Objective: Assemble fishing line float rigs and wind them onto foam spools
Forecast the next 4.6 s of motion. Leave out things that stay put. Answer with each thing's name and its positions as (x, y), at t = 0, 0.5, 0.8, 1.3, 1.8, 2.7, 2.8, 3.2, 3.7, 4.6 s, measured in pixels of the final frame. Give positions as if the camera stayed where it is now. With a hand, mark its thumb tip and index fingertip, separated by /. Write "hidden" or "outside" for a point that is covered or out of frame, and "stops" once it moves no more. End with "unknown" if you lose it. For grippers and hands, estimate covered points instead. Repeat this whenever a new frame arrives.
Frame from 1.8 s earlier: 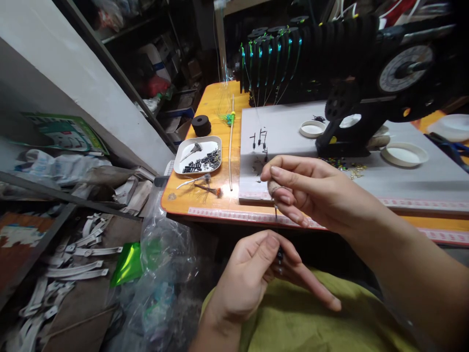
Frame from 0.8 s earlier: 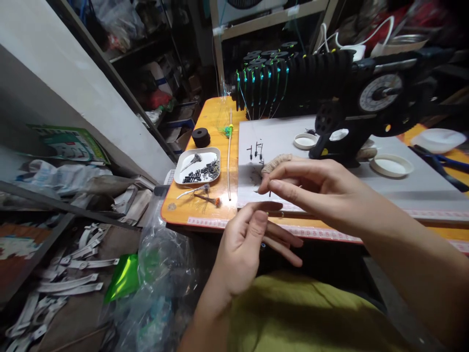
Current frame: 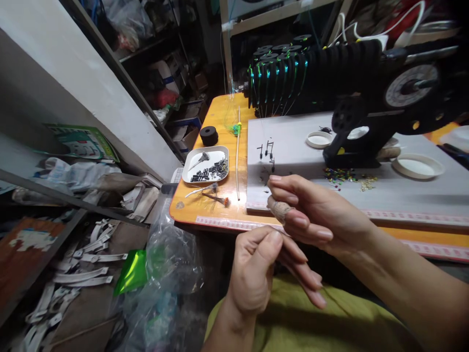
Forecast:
fishing line rig with black sinker and beads: (277, 244) (275, 256) (274, 263) (278, 270) (278, 274) (280, 279) (279, 279) (281, 283) stops
left hand: (276, 233)/(301, 264) (265, 237)/(304, 241) (265, 259)/(299, 271) (275, 281)/(312, 329) (275, 287)/(318, 351) (276, 292)/(327, 317) (275, 292)/(323, 310) (278, 293)/(323, 329) (277, 295)/(317, 338) (276, 294)/outside
right hand: (268, 178)/(293, 202) (279, 180)/(276, 201) (270, 252)/(268, 252) (270, 249)/(276, 260) (271, 240)/(272, 260) (274, 244)/(271, 253) (273, 243)/(271, 252) (275, 256)/(273, 268) (276, 259)/(276, 269) (284, 271)/(282, 275)

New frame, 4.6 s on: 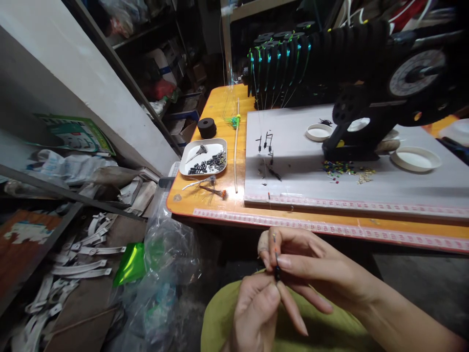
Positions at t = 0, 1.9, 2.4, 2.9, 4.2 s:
fishing line rig with black sinker and beads: (277, 273) hidden (273, 254) (274, 258) (269, 243)
right hand: (280, 261)/(278, 265) (401, 97)/(392, 89) unknown

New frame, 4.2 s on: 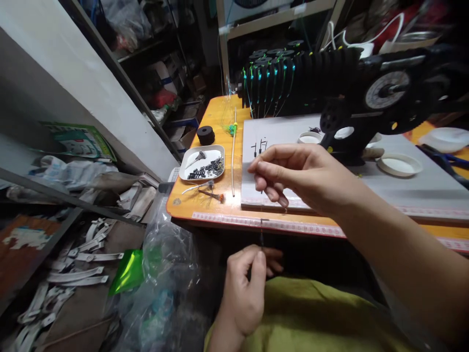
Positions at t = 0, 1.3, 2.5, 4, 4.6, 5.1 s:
fishing line rig with black sinker and beads: (262, 241) (271, 249) (251, 223) (246, 221) stops
fishing line rig with black sinker and beads: hidden hidden hidden (295, 252) (298, 261) (295, 256)
left hand: (260, 247)/(280, 257) (268, 224)/(279, 242) (248, 227)/(253, 224) (279, 234)/(307, 263) (285, 243)/(315, 273) (282, 241)/(316, 270)
right hand: (254, 165)/(252, 173) (258, 152)/(271, 175) (265, 173)/(254, 172) (280, 152)/(299, 178) stops

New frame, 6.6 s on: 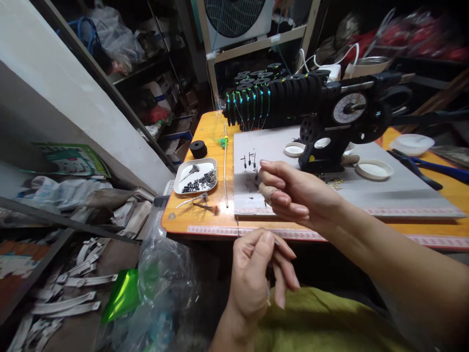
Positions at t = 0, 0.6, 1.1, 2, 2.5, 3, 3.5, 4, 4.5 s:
fishing line rig with black sinker and beads: (270, 269) (267, 275) (267, 268) (267, 259) (260, 198) (272, 223) (274, 259) (270, 252) (243, 228)
left hand: (264, 227)/(289, 254) (258, 246)/(285, 274) (256, 251)/(282, 282) (262, 256)/(291, 294) (267, 209)/(261, 181) (267, 204)/(277, 217) (269, 232)/(274, 252) (264, 236)/(271, 250) (243, 235)/(236, 215)
right hand: (255, 163)/(279, 187) (256, 166)/(276, 191) (256, 168)/(274, 192) (261, 166)/(277, 191) (259, 169)/(255, 193) (257, 166)/(276, 191) (253, 170)/(270, 193) (256, 173)/(256, 195) (245, 140)/(240, 136)

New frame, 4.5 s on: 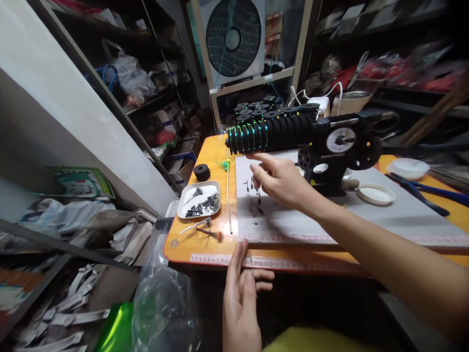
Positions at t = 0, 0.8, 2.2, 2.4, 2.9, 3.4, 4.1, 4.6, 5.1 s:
fishing line rig with black sinker and beads: (259, 195) (275, 205) (284, 261) (271, 252) (267, 230) (268, 252) (269, 263) (273, 278) (262, 199)
left hand: (249, 267)/(241, 243) (279, 210)/(289, 214) (278, 251)/(299, 248) (259, 214)/(273, 202) (266, 208)/(280, 225) (265, 235)/(289, 253) (263, 250)/(293, 273) (268, 248)/(290, 265) (257, 184)/(263, 176)
right hand: (247, 170)/(242, 165) (273, 182)/(274, 199) (266, 191)/(267, 207) (262, 197)/(260, 212) (257, 177)/(264, 195) (257, 171)/(272, 190) (256, 173)/(272, 193) (257, 175)/(268, 194) (254, 178)/(262, 200)

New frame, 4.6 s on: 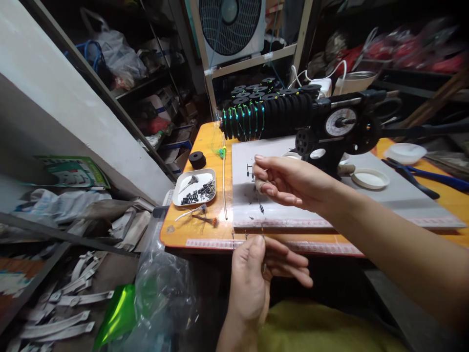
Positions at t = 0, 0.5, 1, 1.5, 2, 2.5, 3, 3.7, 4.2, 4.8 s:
fishing line rig with black sinker and beads: (264, 259) (254, 181) (273, 240) (275, 254) (263, 234) (265, 235) (267, 235) (245, 236) (250, 229) (250, 229)
fishing line rig with black sinker and beads: (248, 173) (248, 173) (248, 173) (248, 173) (248, 173) (248, 173) (248, 173) (248, 173) (253, 172) (278, 191)
left hand: (261, 232)/(281, 247) (251, 167)/(258, 160) (270, 207)/(263, 224) (267, 221)/(276, 236) (260, 226)/(267, 227) (265, 229)/(265, 240) (265, 228)/(272, 236) (245, 237)/(247, 222) (243, 237)/(240, 219) (280, 189)/(291, 213)
right hand: (251, 159)/(262, 178) (246, 159)/(255, 183) (249, 160)/(264, 176) (251, 161)/(262, 179) (258, 209)/(257, 220) (258, 192)/(268, 214) (260, 189)/(270, 210) (261, 166)/(252, 163) (247, 153)/(254, 168) (268, 162)/(275, 182)

